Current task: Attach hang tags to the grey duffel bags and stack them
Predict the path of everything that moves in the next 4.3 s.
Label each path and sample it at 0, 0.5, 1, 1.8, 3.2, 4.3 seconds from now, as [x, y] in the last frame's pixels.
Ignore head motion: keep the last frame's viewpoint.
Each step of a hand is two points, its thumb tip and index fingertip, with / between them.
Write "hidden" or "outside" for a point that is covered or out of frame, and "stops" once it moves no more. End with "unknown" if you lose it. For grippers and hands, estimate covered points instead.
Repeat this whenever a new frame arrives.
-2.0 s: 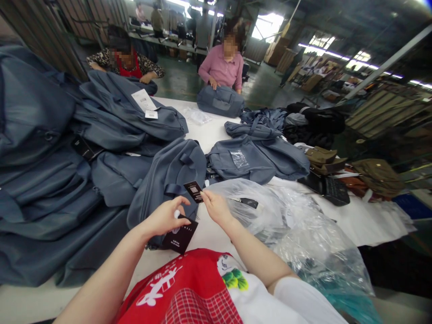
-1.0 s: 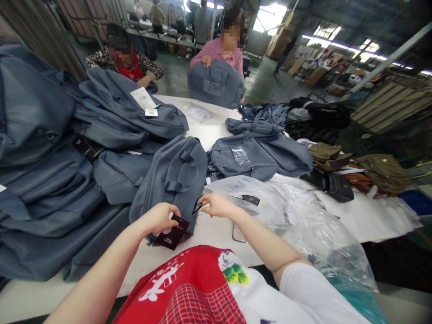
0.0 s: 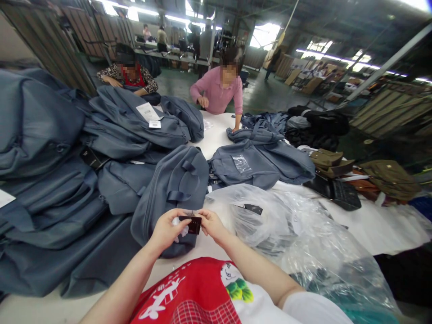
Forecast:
grey duffel bag: [172, 193] [172, 193] [172, 193] [172, 193] [168, 197] [164, 201]
black hang tags: [191, 224] [189, 227] [187, 231] [161, 226] [155, 214] [170, 215]
crumpled white cloth: [180, 227] [180, 227] [177, 235] [153, 229] [148, 209] [160, 215]
left hand: [188, 219]/[187, 217] [187, 219]/[182, 213] [183, 220]/[186, 217] [164, 204]/[168, 210] [155, 191]/[158, 193] [157, 199]/[163, 204]
right hand: [196, 215]/[194, 218] [195, 226]/[192, 229] [195, 237]/[192, 226] [182, 205]/[179, 202] [177, 191]/[182, 198] [179, 202]/[176, 206]

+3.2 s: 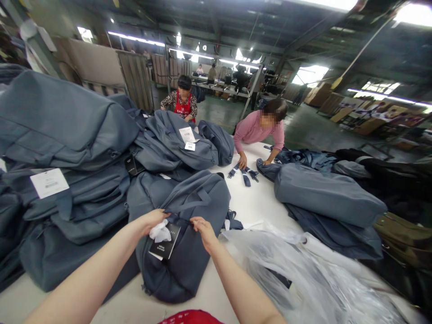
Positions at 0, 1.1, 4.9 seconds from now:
grey duffel bag: [184, 229] [179, 232] [159, 124]
black hang tags: [165, 242] [180, 252] [170, 118]
crumpled white cloth: [160, 232] [169, 244] [189, 279]
left hand: [172, 214]/[174, 216] [172, 224]/[176, 232] [193, 247]/[200, 260]
right hand: [193, 221]/[196, 230] [193, 237]/[188, 239] [204, 277]/[204, 271]

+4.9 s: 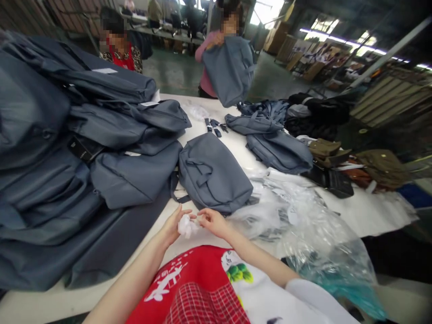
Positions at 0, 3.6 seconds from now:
crumpled white cloth: [186, 226] [176, 246]
left hand: [183, 204]/[192, 211] [180, 239]/[181, 237]
right hand: [198, 220]/[198, 216] [227, 206]/[227, 202]

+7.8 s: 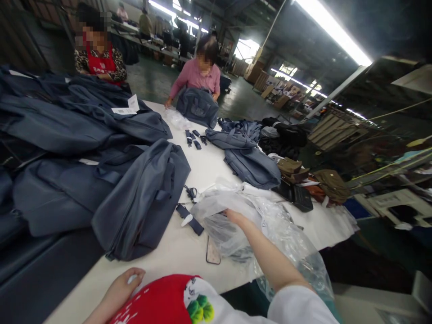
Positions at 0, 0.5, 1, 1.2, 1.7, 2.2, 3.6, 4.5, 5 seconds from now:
white and black hang tags: hidden hidden hidden hidden [175, 231] [173, 230] [187, 224] [163, 231] [177, 233]
crumpled white cloth: [132, 279] [139, 273] [138, 274] [138, 274] [146, 260] [156, 255] [144, 244] [154, 245] [120, 243]
left hand: [142, 273]/[143, 275] [149, 267]/[149, 269] [148, 268]/[148, 269] [148, 267]/[148, 269] [157, 259]/[158, 253] [165, 241]/[169, 235] [156, 233]/[152, 234] [157, 222]/[158, 228] [135, 219]/[142, 219]

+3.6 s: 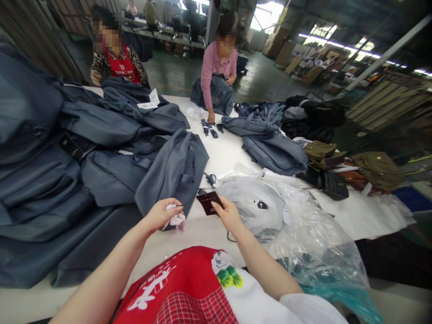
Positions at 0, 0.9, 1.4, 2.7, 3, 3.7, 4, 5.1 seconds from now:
grey duffel bag: [173, 176] [173, 176] [173, 176] [173, 176] [173, 176] [176, 170] stops
white and black hang tags: [209, 202] [189, 208] [201, 210] [182, 232] [182, 235] [181, 198] [177, 187] [173, 193]
crumpled white cloth: [175, 216] [183, 218] [158, 212] [179, 226] [179, 232] [176, 197] [168, 184] [170, 196]
left hand: [184, 208]/[181, 209] [184, 200]/[184, 206] [168, 194]/[173, 195] [188, 221]/[186, 217] [189, 221]/[189, 227] [181, 180]/[182, 184] [173, 167]/[172, 170] [180, 182]/[174, 168]
right hand: [213, 202]/[209, 198] [190, 226]/[191, 207] [206, 213]/[201, 209] [196, 209]/[198, 212] [200, 200]/[202, 203] [188, 175]/[186, 175] [186, 162]/[178, 162] [178, 169]/[178, 170]

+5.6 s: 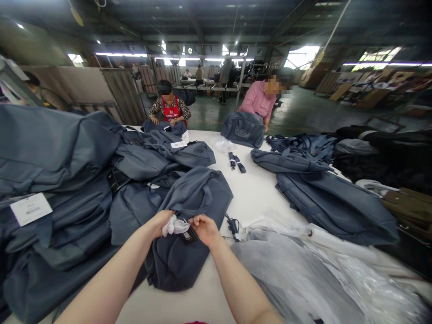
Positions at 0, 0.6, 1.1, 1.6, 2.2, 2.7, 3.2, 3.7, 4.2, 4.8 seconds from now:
white and black hang tags: [188, 234] [190, 229] [191, 230] [181, 242] [176, 246] [179, 244] [184, 244] [184, 238] [184, 240] [187, 244]
crumpled white cloth: [176, 237] [176, 222] [176, 222] [166, 236] [164, 238] [167, 242] [170, 245] [173, 246] [171, 245] [170, 243]
right hand: [199, 216]/[200, 222] [203, 237]/[196, 223] [181, 260]/[180, 238] [176, 255]/[180, 235] [169, 258]/[177, 239] [173, 263]/[184, 235] [189, 243]/[183, 241] [189, 238]/[184, 236] [195, 248]/[185, 239] [197, 257]/[186, 246]

